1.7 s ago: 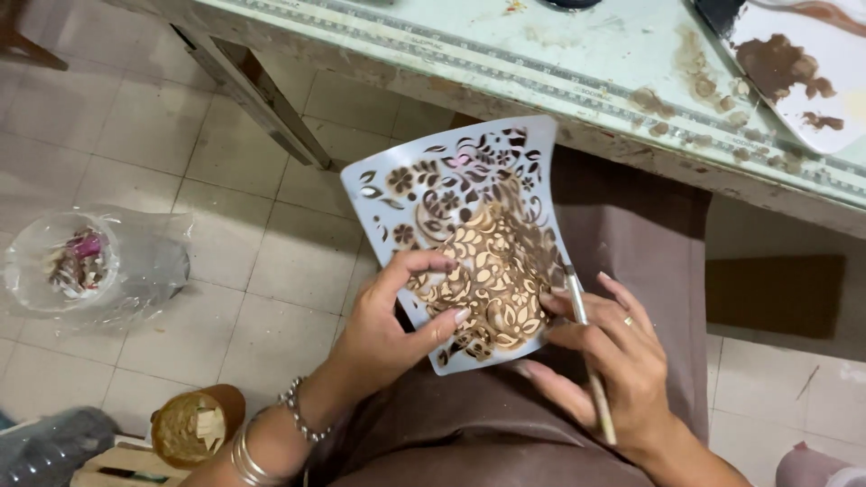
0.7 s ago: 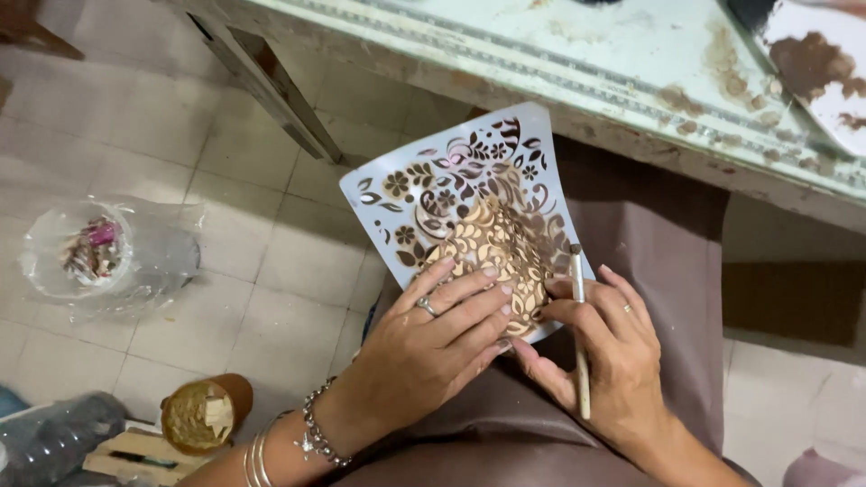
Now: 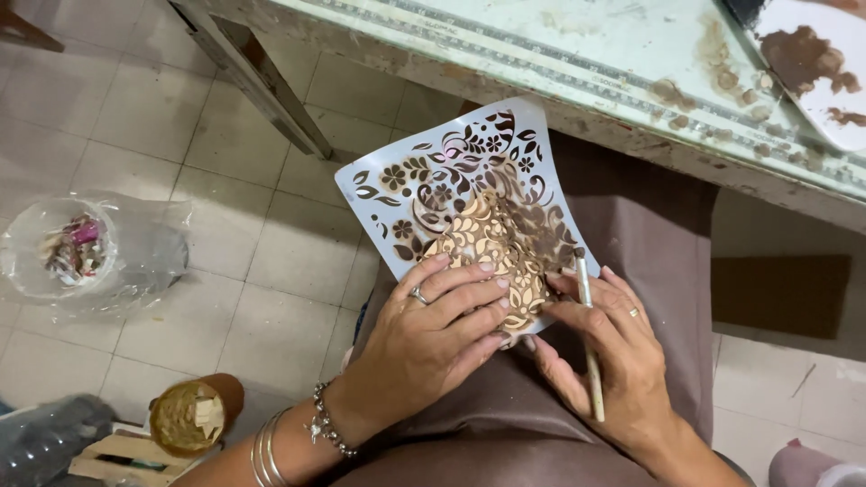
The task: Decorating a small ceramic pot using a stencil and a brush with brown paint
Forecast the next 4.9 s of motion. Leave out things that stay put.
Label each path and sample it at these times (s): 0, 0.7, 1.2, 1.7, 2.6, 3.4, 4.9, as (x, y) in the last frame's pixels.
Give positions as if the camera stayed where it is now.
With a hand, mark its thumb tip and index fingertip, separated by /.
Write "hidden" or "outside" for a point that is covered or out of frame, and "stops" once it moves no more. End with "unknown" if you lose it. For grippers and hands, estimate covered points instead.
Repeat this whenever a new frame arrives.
wooden-handled stencil brush: (590, 334) outside hidden hidden hidden outside outside
right hand: (533, 342)/(548, 312) outside (612, 203)/(661, 171) (541, 253)/(534, 213) outside outside outside

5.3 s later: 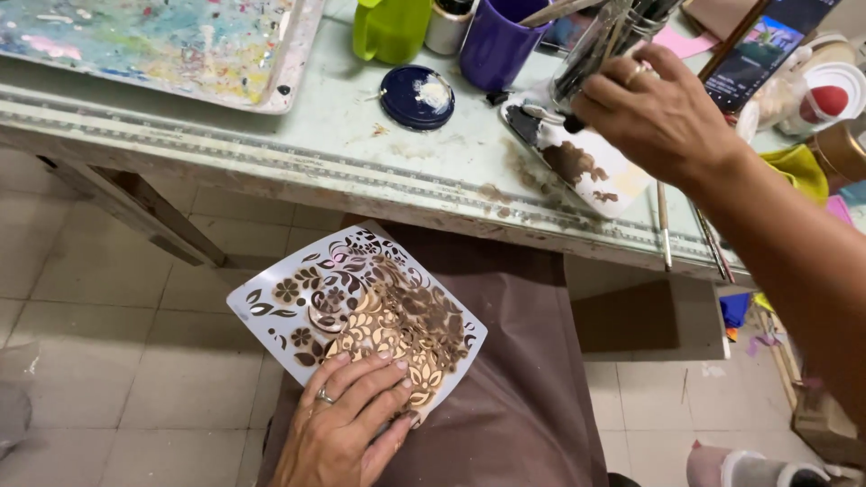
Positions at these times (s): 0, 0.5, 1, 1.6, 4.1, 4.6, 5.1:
dark paint bottle with blue label: (585, 115) (569, 125) (568, 126) (690, 98) (715, 178) stops
right hand: (620, 119)/(578, 101) (587, 114)/(563, 105) (584, 107)/(569, 107) (650, 123)/(703, 87) unknown

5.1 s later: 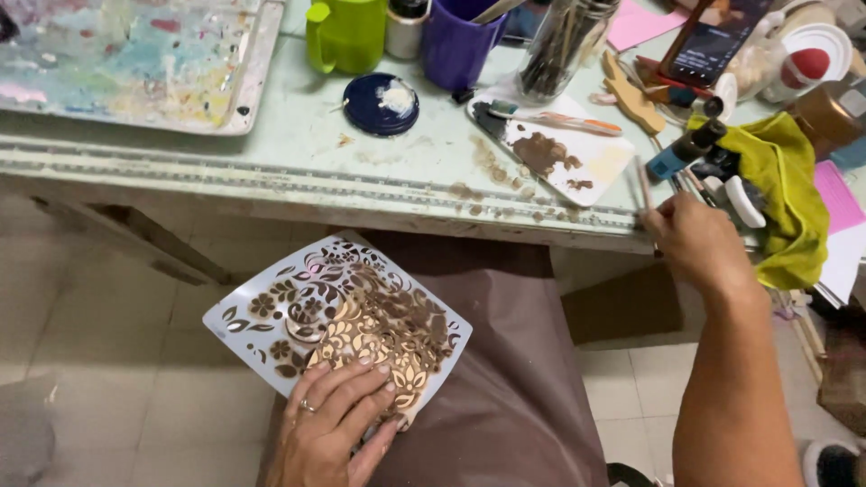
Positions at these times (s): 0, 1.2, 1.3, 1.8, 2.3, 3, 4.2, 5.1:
wooden-handled stencil brush: (647, 200) (553, 85) (595, 74) (580, 91) (571, 97) (527, 137) (526, 284) (478, 379)
left hand: (398, 418)/(394, 395) (397, 413)/(396, 392) (398, 414)/(395, 391) (397, 414)/(396, 391) (397, 414)/(396, 389) (396, 412)/(395, 391) (387, 413)/(381, 372) (391, 416)/(380, 370)
right hand: (647, 212)/(664, 227) (525, 106)/(526, 116) (562, 86)/(560, 94) (555, 94)/(553, 107) (546, 105)/(545, 116) (502, 151)/(500, 155) (485, 282)/(485, 277) (435, 384)/(435, 368)

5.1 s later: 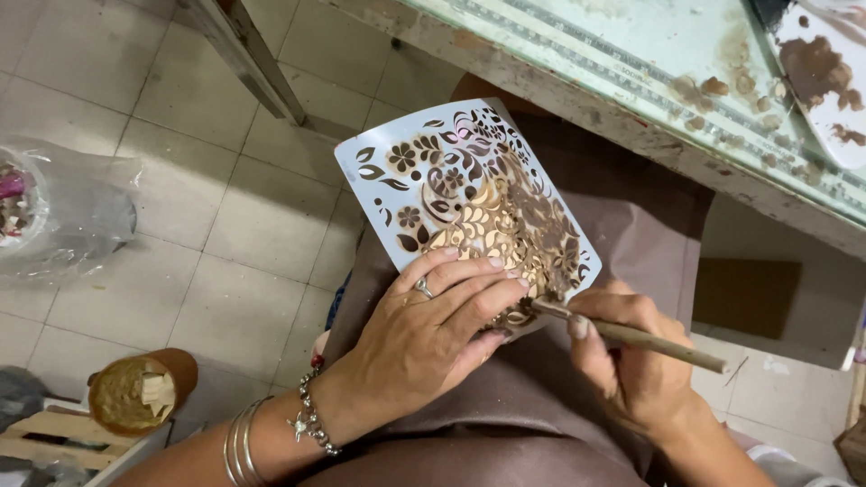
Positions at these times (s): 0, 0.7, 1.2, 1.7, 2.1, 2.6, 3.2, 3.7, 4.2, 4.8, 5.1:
wooden-handled stencil brush: (625, 335) (618, 316) (624, 312) (640, 329) (632, 312) (633, 328) (645, 336) (625, 343) (626, 346) (582, 396) (571, 404)
right hand: (579, 325)/(583, 306) (572, 311)/(579, 297) (579, 307)/(584, 298) (596, 321)/(599, 315) (588, 304)/(595, 297) (582, 317)/(585, 305) (599, 326)/(607, 320) (580, 329)/(584, 312) (579, 335)/(583, 321) (544, 359)/(553, 343) (536, 366)/(549, 352)

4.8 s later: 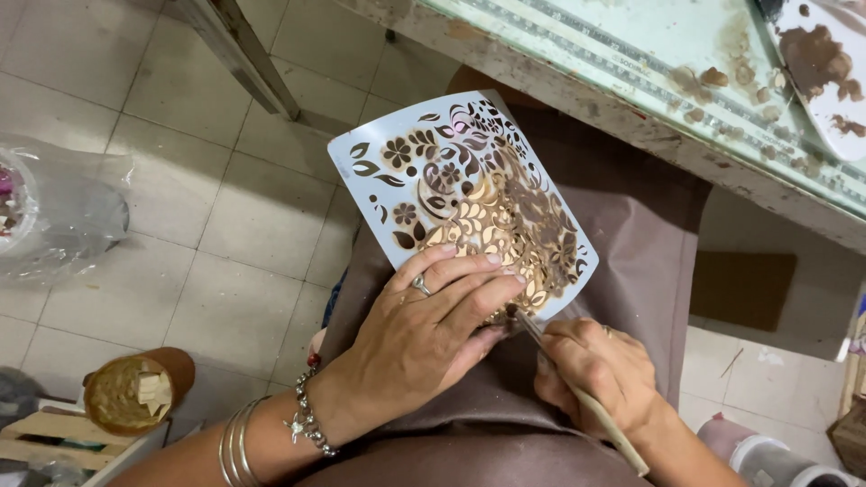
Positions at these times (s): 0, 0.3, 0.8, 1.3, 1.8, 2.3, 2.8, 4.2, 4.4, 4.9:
wooden-handled stencil brush: (580, 392) (569, 400) (570, 402) (574, 405) (583, 404) (608, 388) (607, 380) (640, 322) (659, 320) (633, 343)
right hand: (542, 355)/(552, 339) (534, 362)/(547, 348) (535, 370)/(547, 352) (537, 369)/(548, 356) (546, 359)/(558, 353) (565, 358)/(571, 346) (564, 354)/(571, 339) (597, 312)/(604, 302) (618, 307)/(624, 308) (591, 328)/(597, 318)

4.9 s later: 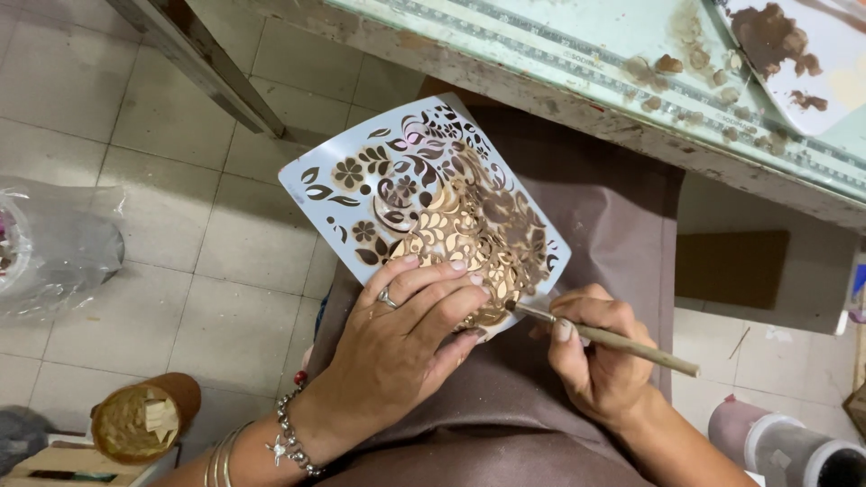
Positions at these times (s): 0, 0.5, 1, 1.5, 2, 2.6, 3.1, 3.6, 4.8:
wooden-handled stencil brush: (602, 338) (611, 319) (607, 332) (623, 320) (608, 339) (616, 325) (616, 298) (610, 308) (597, 336)
left hand: (481, 331)/(484, 295) (482, 322)/(504, 317) stops
right hand: (559, 326)/(566, 316) (571, 307)/(577, 303) (566, 321)/(572, 315) (581, 312)/(586, 310) (563, 326)/(570, 310) (575, 314)/(581, 309) (576, 294)/(583, 292) (572, 299)/(577, 296) (556, 327)/(563, 312)

